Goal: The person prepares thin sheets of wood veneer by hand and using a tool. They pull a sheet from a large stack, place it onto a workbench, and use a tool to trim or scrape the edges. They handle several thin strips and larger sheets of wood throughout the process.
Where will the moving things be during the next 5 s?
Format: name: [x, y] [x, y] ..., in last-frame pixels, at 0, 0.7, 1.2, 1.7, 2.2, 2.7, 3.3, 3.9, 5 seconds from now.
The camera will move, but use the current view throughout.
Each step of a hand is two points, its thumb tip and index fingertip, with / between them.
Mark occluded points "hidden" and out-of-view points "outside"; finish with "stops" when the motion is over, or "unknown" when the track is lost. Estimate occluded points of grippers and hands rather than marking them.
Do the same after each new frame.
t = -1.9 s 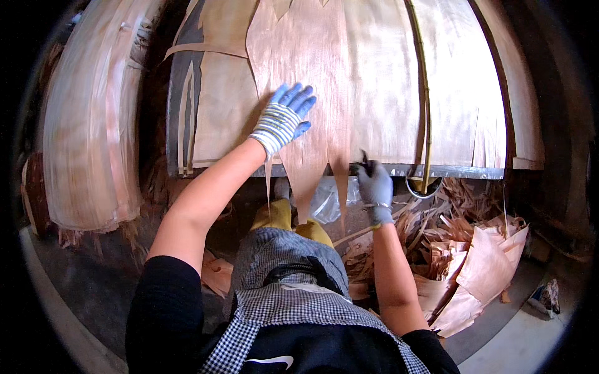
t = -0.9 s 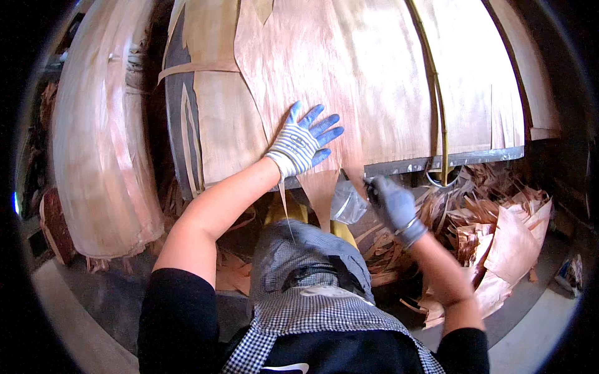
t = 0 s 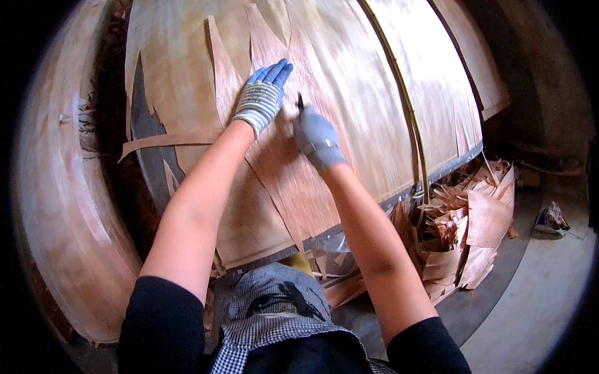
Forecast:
black utility knife: [300, 105] [310, 116] [316, 124] [332, 201] [325, 192] stops
jagged pink veneer sheet: [279, 136] [279, 136] [279, 136] [279, 136] [280, 128] [214, 71] [218, 292] stops
white paper tape strip: hidden hidden hidden hidden hidden hidden hidden [371, 264] [399, 207]
left hand: [277, 86]/[289, 65] [290, 99]/[287, 73] [294, 106]/[297, 72] [294, 106]/[295, 71] [288, 90]/[281, 61] [138, 158]/[149, 148] [293, 281]/[289, 276] [372, 281]/[372, 274] [400, 221]/[393, 215]
right hand: [298, 117]/[305, 118] [336, 275]/[336, 265] [322, 134]/[325, 134] [326, 208]/[335, 190] [377, 224]/[385, 217] [314, 259]/[318, 239] [389, 268]/[389, 262] [393, 270]/[385, 268] [406, 201]/[404, 202]

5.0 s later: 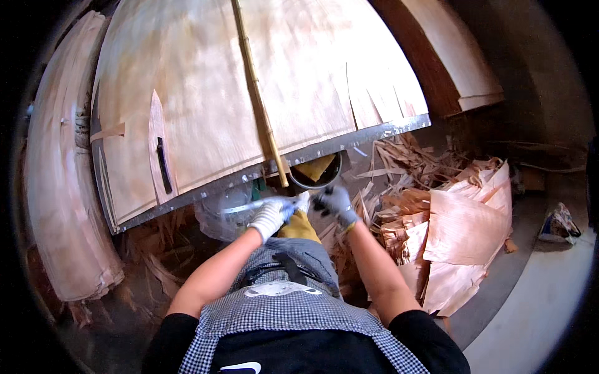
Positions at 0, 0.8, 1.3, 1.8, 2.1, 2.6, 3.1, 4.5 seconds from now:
white paper tape strip: [298, 200] [397, 197] [316, 164] [234, 111] [227, 120] [207, 129] [385, 107] [408, 67]
left hand: [292, 214]/[288, 208] [350, 214]/[346, 187] [311, 188]/[304, 186] [170, 109]/[157, 98] [169, 106]/[170, 94] [182, 104]/[180, 93] [345, 86]/[342, 67] [390, 75]/[385, 66]
right hand: [311, 194]/[312, 196] [390, 215]/[394, 213] [326, 137]/[318, 142] [193, 90]/[198, 94] [182, 92]/[198, 89] [223, 123]/[222, 126] [359, 79]/[361, 85] [411, 72]/[408, 73]

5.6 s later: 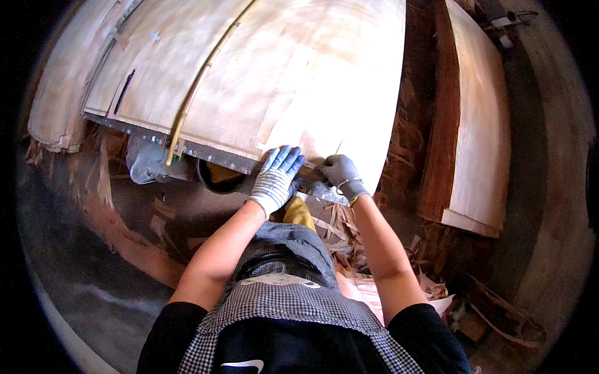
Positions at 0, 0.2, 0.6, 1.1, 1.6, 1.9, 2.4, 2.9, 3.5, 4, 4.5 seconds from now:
white paper tape strip: [314, 168] [315, 185] [344, 171] [330, 172] [312, 172] [312, 172] [312, 172] [312, 172] [312, 172] [312, 172] hidden
white paper tape strip: hidden hidden hidden hidden hidden hidden [119, 195] [176, 194] [212, 209] [245, 220] [149, 167]
left hand: [296, 179]/[302, 156] [295, 179]/[299, 157] [321, 188]/[325, 166] [346, 184]/[349, 171] [148, 194]/[148, 194] [148, 173]/[144, 170] [129, 200]/[134, 199] [167, 194]/[178, 193] [231, 194]/[236, 175] [232, 219]/[239, 193] [152, 172]/[157, 171]
right hand: [322, 169]/[324, 168] [324, 190]/[325, 185] [345, 175]/[351, 176] [364, 180]/[366, 180] [288, 197]/[291, 196] [227, 242]/[230, 233] [171, 216]/[171, 204] [183, 207]/[182, 203] [255, 174]/[263, 169] [250, 214]/[249, 215] [146, 154]/[148, 152]

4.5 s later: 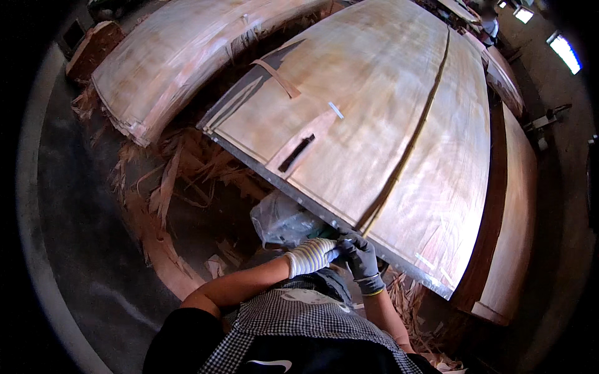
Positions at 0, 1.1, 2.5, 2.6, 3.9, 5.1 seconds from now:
black utility knife: [297, 153] [343, 169] [339, 154] stops
white paper tape strip: [337, 251] [344, 260] [341, 248] [343, 245] [346, 239] [340, 109]
left hand: [338, 256]/[336, 253] [341, 179]/[334, 176] [293, 195]/[303, 185] [295, 189]/[304, 178] [303, 181]/[313, 162] [290, 146]/[291, 128]
right hand: [347, 243]/[343, 239] [348, 234]/[348, 228] [323, 185]/[325, 185] [333, 171]/[333, 173] [346, 163]/[347, 167] [354, 113]/[359, 115]

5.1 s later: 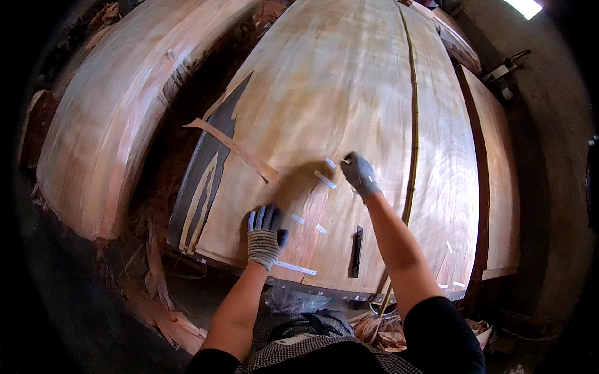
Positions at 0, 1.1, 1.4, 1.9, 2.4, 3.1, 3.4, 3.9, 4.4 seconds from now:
black utility knife: [357, 252] [383, 357] outside outside outside outside outside [161, 318] [238, 144]
broad reddish veneer sheet: hidden [437, 372] [437, 372] outside outside outside outside [159, 282] [201, 172]
left hand: [290, 232]/[284, 210] [334, 325]/[348, 315] [367, 341]/[378, 337] [366, 351]/[373, 348] outside outside outside [123, 250]/[118, 234] [154, 110]/[161, 109]
right hand: [349, 167]/[353, 165] [364, 350]/[365, 343] outside [417, 371]/[414, 373] outside outside outside [204, 243]/[215, 252] [282, 157]/[294, 148]

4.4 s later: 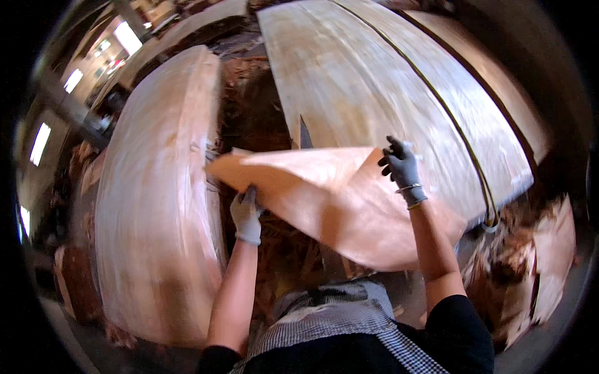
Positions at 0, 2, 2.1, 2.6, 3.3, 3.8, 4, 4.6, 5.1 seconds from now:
black utility knife: [395, 148] [346, 289] [345, 287] [337, 314] [308, 137] [313, 149] [316, 134] [299, 106] [286, 143]
broad reddish veneer sheet: [342, 201] [351, 172] [349, 173] [353, 186] [330, 140] [335, 134] [335, 135] [331, 125] [331, 125]
left hand: [252, 186]/[253, 184] [289, 103]/[287, 105] [289, 104]/[287, 105] [290, 106]/[288, 107] [279, 99]/[278, 95] [287, 100]/[281, 103] [284, 102]/[280, 104] [299, 99]/[307, 91] [298, 101]/[306, 91]
right hand: [388, 154]/[387, 145] [346, 280]/[345, 283] [344, 280]/[344, 284] [340, 303]/[338, 308] [305, 141]/[308, 144] [308, 150]/[309, 152] [309, 136]/[311, 139] [296, 109]/[301, 113] [284, 147]/[289, 145]

